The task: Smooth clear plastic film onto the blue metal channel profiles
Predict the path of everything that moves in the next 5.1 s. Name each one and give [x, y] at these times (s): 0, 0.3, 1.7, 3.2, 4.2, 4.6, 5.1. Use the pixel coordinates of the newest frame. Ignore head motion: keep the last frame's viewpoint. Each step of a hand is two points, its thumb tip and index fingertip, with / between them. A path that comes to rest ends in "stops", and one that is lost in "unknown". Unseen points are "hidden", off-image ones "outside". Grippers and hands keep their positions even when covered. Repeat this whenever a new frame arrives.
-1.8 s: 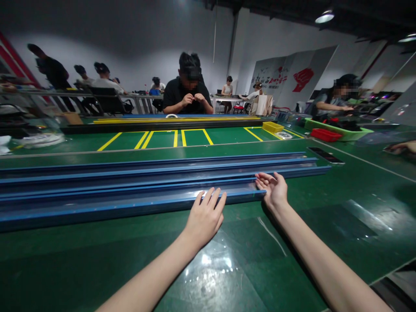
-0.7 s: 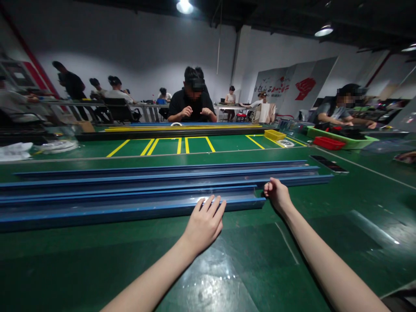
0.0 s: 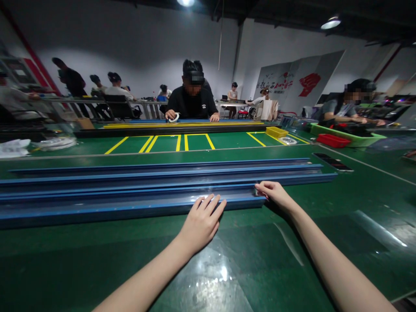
left hand: [217, 219]/[226, 202] [217, 218]/[226, 202] [221, 208]/[221, 193] [229, 205]/[227, 199] [229, 205]/[228, 196] [229, 205]/[227, 200] [230, 205]/[225, 202]

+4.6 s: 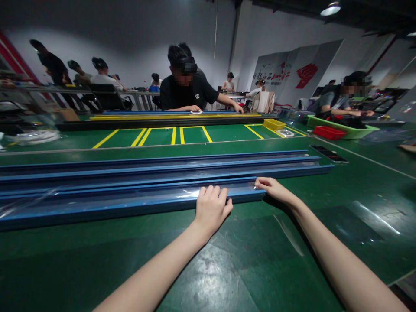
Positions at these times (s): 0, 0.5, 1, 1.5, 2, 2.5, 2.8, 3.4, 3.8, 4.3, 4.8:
blue metal channel profile: [133, 203] [133, 202] [132, 202] [131, 202] [127, 202] [126, 203] [125, 202] [127, 202] [126, 202] [121, 203] [115, 205]
clear plastic film strip: [148, 198] [147, 198] [146, 198] [146, 197] [143, 198] [142, 198] [141, 197] [143, 198] [142, 198] [138, 198] [131, 200]
left hand: [229, 199]/[226, 194] [229, 199]/[225, 196] [229, 200]/[224, 197] [229, 199]/[224, 197] [229, 199]/[224, 197] [231, 199]/[224, 195] [231, 199]/[225, 196] [230, 199]/[224, 197] [230, 199]/[224, 196] [228, 202]/[225, 196] [198, 201]/[191, 193]
right hand: [254, 184]/[261, 189] [254, 185]/[260, 190] [252, 185]/[258, 190] [251, 184]/[258, 190] [251, 185]/[258, 190] [257, 179]/[264, 191] [266, 172]/[267, 185] [242, 182]/[246, 192] [242, 179]/[243, 190] stops

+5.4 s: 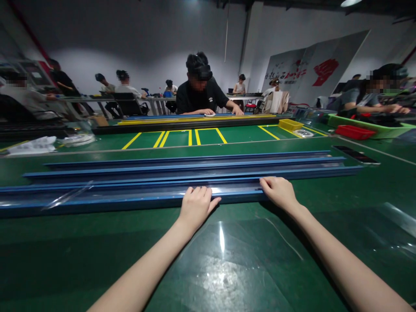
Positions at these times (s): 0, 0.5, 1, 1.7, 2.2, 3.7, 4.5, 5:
right hand: [261, 179]/[263, 190] [260, 180]/[264, 191] [260, 180]/[264, 191] [261, 180]/[265, 190] [246, 184]/[250, 193] [223, 184]/[227, 191] [219, 187]/[225, 193] [220, 187]/[226, 193]

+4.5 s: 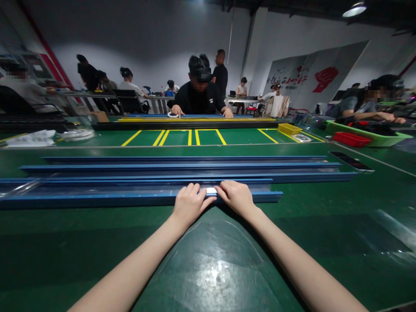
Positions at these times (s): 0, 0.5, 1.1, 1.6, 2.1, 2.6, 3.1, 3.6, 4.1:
blue metal channel profile: [147, 193] [149, 193] [157, 193] [158, 193] [158, 193] [159, 193] [162, 194] [170, 192] [174, 192]
clear plastic film strip: [159, 191] [159, 191] [167, 189] [167, 190] [168, 190] [169, 190] [170, 191] [178, 189] [182, 189]
left hand: [214, 198]/[202, 197] [214, 198]/[205, 194] [212, 196]/[205, 190] [213, 195]/[203, 193] [214, 195]/[203, 194] [214, 194]/[201, 195] [212, 197]/[206, 189] [212, 196]/[209, 185] [212, 197]/[203, 195]
right hand: [216, 187]/[222, 193] [218, 187]/[223, 193] [246, 180]/[252, 192] [239, 183]/[246, 192] [236, 184]/[241, 192] [233, 183]/[239, 190] [231, 179]/[234, 189] [257, 175]/[260, 188] [254, 176]/[255, 187]

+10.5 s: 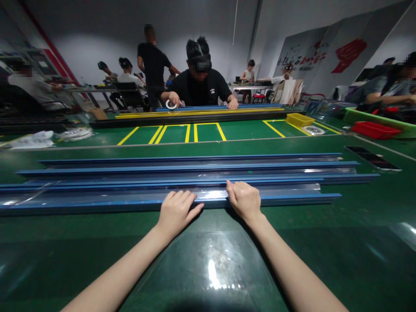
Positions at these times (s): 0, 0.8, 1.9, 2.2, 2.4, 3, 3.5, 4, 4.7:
blue metal channel profile: [171, 198] [182, 198] [181, 198] [181, 198] [181, 198] [185, 196] [191, 196] stops
clear plastic film strip: [181, 196] [191, 195] [190, 195] [190, 195] [191, 194] [194, 194] [200, 193] stops
right hand: [228, 183]/[232, 196] [258, 179]/[260, 193] [254, 182]/[259, 194] [238, 186]/[244, 195] [237, 184]/[242, 195] [248, 182]/[253, 194] [262, 181]/[266, 194] stops

